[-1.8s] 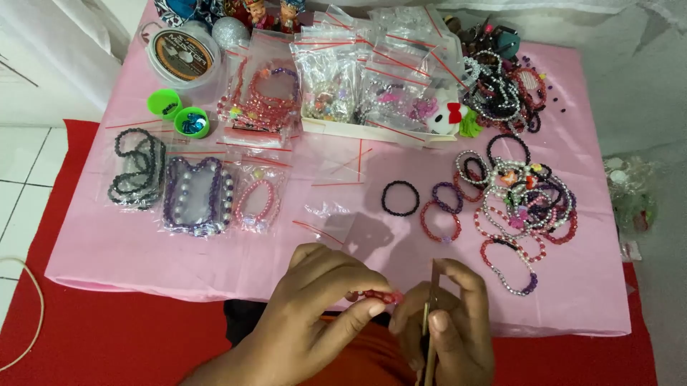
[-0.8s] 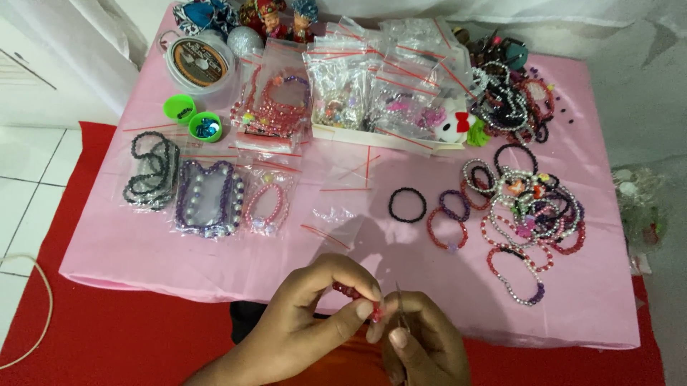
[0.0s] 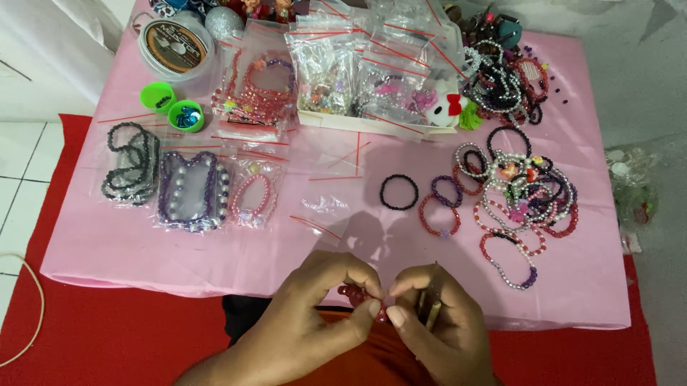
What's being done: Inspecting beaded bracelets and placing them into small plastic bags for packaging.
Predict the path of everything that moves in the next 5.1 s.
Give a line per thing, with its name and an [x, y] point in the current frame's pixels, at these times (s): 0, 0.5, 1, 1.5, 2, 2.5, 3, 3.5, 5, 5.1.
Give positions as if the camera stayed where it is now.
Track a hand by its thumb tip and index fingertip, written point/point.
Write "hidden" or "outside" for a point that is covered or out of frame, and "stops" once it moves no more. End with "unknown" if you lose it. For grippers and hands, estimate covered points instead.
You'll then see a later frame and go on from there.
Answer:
cream utility knife: [429, 305] [431, 304] [421, 319] [430, 322] [407, 328] [406, 331] [408, 332] [407, 325] [402, 323] [402, 321]
left hand: [373, 307]/[378, 302] [374, 307]/[380, 297] [365, 314]/[372, 318] [364, 307]/[364, 312] [368, 310]/[369, 307] [367, 305]/[366, 310] [364, 307]/[373, 310] stops
right hand: [393, 307]/[393, 303] [393, 302]/[395, 307] [383, 315]/[382, 322] [430, 338]/[421, 287] [396, 338]/[396, 311] [401, 341]/[398, 319] [400, 341]/[395, 319] [401, 333]/[394, 316] stops

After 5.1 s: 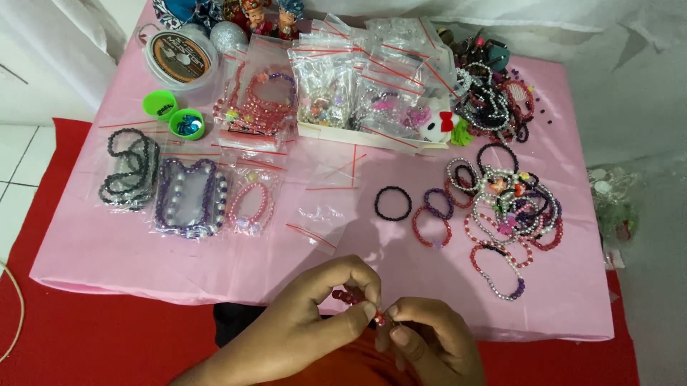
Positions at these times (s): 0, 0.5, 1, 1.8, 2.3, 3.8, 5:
red beaded bracelet with purple flower: [356, 301] [363, 299] [377, 295] [385, 308] [383, 312] [372, 315] [375, 332]
cream utility knife: [398, 326] [406, 324] [412, 323] [419, 316] [418, 325] [399, 325] [390, 329]
left hand: [370, 308]/[373, 310] [377, 303]/[381, 305] [375, 296]/[381, 267] [369, 298]/[378, 267] [375, 298]/[380, 290] [368, 305]/[370, 308] [367, 323]/[376, 323]
right hand: [398, 334]/[389, 318] [402, 326]/[394, 315] [383, 301]/[386, 278] [417, 289]/[405, 302] [417, 298]/[399, 299] [397, 335]/[393, 320] [397, 348]/[396, 328]

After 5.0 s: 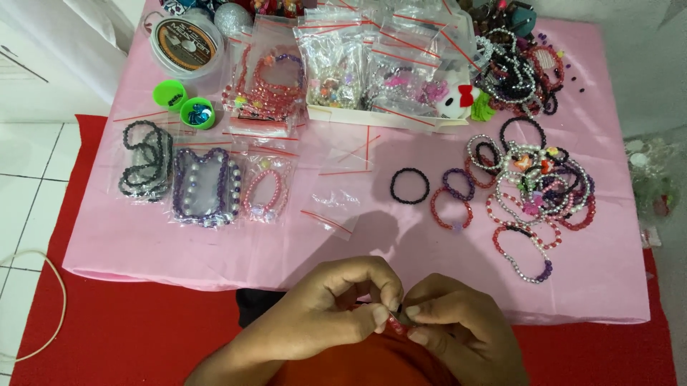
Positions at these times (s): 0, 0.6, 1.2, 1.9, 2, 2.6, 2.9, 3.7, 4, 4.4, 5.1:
red beaded bracelet with purple flower: [391, 321] [390, 317] [403, 290] [400, 278] [398, 269] [401, 285] [404, 287] [403, 278] [402, 276] [407, 272] [408, 277]
cream utility knife: [407, 318] [404, 315] [436, 313] [456, 251] [452, 250] [421, 237] stops
left hand: [383, 312]/[392, 312] [386, 305]/[389, 307] [382, 283]/[389, 273] [387, 290]/[397, 277] [383, 289]/[388, 267] [382, 299]/[382, 281] [381, 298]/[386, 277] [398, 282]/[399, 273] [397, 279]/[398, 270] [390, 272]/[389, 267] [385, 275]/[385, 273]
right hand: [414, 336]/[413, 317] [409, 330]/[411, 319] [413, 298]/[406, 299] [439, 244]/[450, 230] [416, 241]/[415, 233] [423, 291]/[402, 246] [416, 287]/[397, 280] [424, 278]/[408, 274] [420, 275]/[406, 276] [417, 268]/[402, 270] [424, 269]/[405, 272]

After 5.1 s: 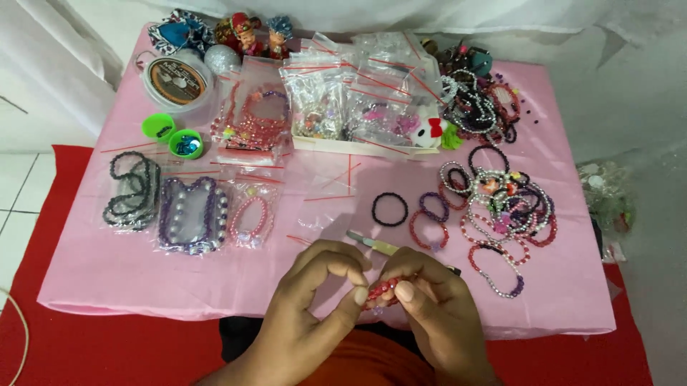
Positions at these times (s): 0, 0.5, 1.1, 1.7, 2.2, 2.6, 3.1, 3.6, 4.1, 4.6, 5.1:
red beaded bracelet with purple flower: [384, 291] [379, 287] [384, 273] [384, 278] [388, 279] [378, 288] [382, 286] [382, 285] [378, 289] [376, 287] [359, 291]
left hand: [363, 289]/[363, 287] [374, 283]/[372, 275] [373, 275]/[371, 276] [383, 281]/[382, 271] [379, 281]/[372, 285] [368, 286]/[369, 291] [376, 293]/[367, 300] [375, 295]/[368, 296] [370, 295]/[365, 295] [380, 295]/[368, 297] [358, 305]/[351, 297]
right hand: [398, 282]/[382, 286] [397, 280]/[385, 275] [400, 273]/[389, 274] [407, 274]/[395, 274] [401, 270]/[391, 278] [403, 285]/[401, 267] [396, 305]/[393, 294] [390, 298]/[390, 286] [388, 295]/[387, 291] [387, 292]/[390, 287] [393, 296]/[394, 296]

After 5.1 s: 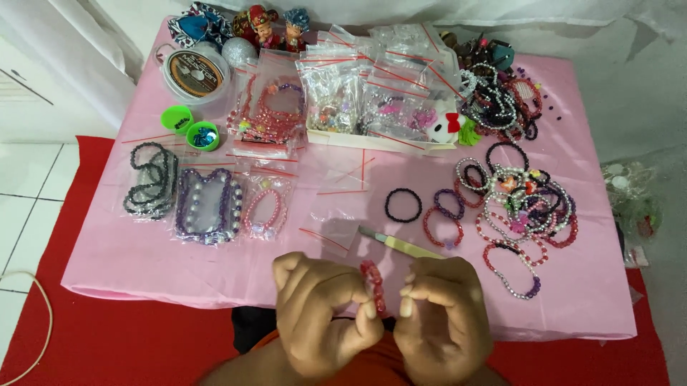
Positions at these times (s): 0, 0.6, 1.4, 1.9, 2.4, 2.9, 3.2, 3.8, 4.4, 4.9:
red beaded bracelet with purple flower: [372, 286] [389, 280] [400, 272] [393, 258] [382, 257] [385, 255] [394, 247] [401, 242] [378, 262] [388, 258]
small clear zip bag: [331, 227] [331, 227] [331, 227] [348, 223] [307, 271] [330, 276] [348, 290] [356, 264] [343, 269] [366, 271]
left hand: [371, 299]/[364, 291] [364, 282]/[380, 260] [336, 258]/[335, 232] [309, 239]/[308, 237] [332, 271]/[324, 267] [321, 277]/[317, 287] [368, 305]/[358, 265] [390, 281]/[371, 223] [390, 271]/[353, 223] [400, 272]/[375, 228]
right hand: [407, 293]/[408, 292] [403, 273]/[398, 268] [410, 278]/[404, 267] [404, 257]/[391, 245] [359, 292]/[361, 254] [372, 272]/[374, 271] [389, 268]/[384, 264] [434, 260]/[424, 236] [423, 277]/[401, 268] [419, 258]/[398, 254]

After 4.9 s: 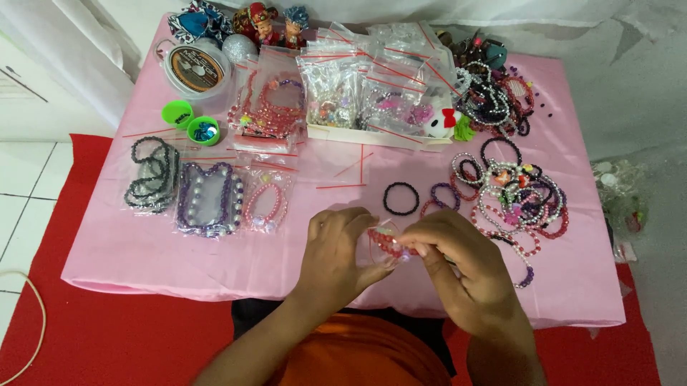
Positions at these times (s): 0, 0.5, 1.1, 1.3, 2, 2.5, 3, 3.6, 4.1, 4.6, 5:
red beaded bracelet with purple flower: [391, 243] [363, 234] [357, 239] [346, 244] [363, 264] [367, 281] hidden hidden hidden hidden [308, 212]
small clear zip bag: [376, 244] [370, 232] [380, 216] [370, 238] [371, 255] [367, 279] [373, 299] [361, 311] [382, 325] [386, 311] [316, 189]
left hand: [400, 261]/[376, 218] [389, 254]/[367, 212] [346, 238]/[343, 231] [334, 233]/[332, 225] [355, 261]/[358, 224] [358, 277]/[359, 277] [361, 297]/[368, 296] [357, 301]/[360, 301] [352, 314]/[365, 316] [361, 288]/[372, 297] [281, 165]/[289, 161]
right hand: [420, 243]/[400, 239] [393, 241]/[387, 216] [432, 224]/[424, 214] [426, 241]/[413, 250] [394, 257]/[385, 271] [378, 289]/[368, 284] [374, 305]/[379, 298] [368, 312]/[369, 310] [396, 336]/[396, 330] [399, 321]/[427, 334] [410, 282]/[415, 296]

